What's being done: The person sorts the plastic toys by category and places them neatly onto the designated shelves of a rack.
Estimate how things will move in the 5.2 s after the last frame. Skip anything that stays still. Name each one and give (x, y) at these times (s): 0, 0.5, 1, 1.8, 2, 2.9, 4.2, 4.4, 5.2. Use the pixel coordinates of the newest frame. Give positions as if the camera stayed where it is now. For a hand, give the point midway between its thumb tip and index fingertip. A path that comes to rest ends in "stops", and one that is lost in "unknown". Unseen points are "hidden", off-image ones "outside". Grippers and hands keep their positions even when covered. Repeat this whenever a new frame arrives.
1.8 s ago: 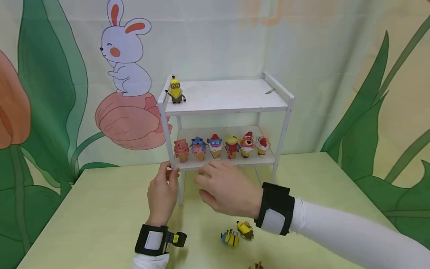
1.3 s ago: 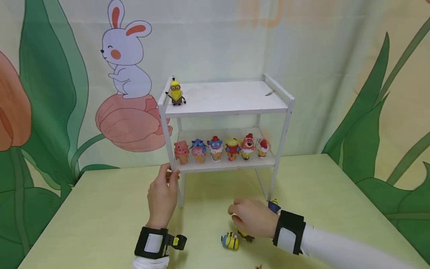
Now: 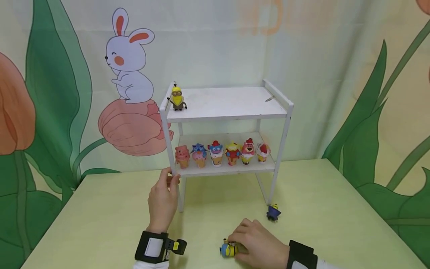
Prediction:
minion in blue overalls with guitar: (229, 249) (227, 247) (225, 251) (229, 214) (230, 206) (227, 166) (202, 96) (201, 95) (198, 99)
right hand: (224, 236) (224, 234) (219, 238) (222, 209) (223, 201) (221, 167) (204, 98) (204, 98) (199, 101)

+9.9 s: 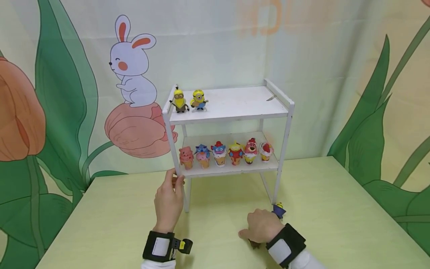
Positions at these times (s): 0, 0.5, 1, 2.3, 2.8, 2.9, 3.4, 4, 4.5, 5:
caveman minion with tan club: (254, 241) (254, 239) (252, 233) (248, 211) (248, 208) (248, 207) (253, 200) (259, 179) (246, 138) (227, 100)
right hand: (239, 224) (238, 222) (236, 217) (235, 200) (236, 197) (237, 196) (242, 188) (249, 171) (238, 135) (219, 100)

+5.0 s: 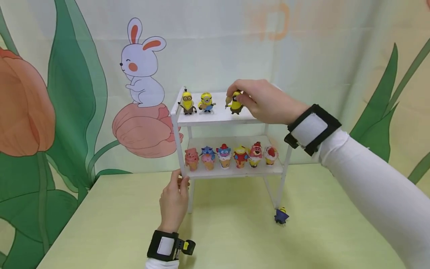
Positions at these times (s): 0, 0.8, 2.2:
right hand: (226, 103) (221, 98) (217, 98)

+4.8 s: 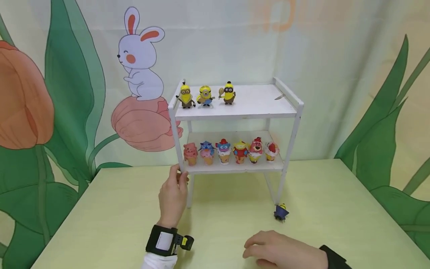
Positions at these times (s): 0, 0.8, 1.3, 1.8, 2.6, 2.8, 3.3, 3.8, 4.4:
minion in red outfit: hidden outside (258, 268) (251, 267) (247, 267) (246, 267) (252, 251) (260, 187) (259, 100)
right hand: (244, 246) (244, 263) (243, 263) (241, 255) (240, 253) (239, 254) (246, 239) (256, 182) (254, 101)

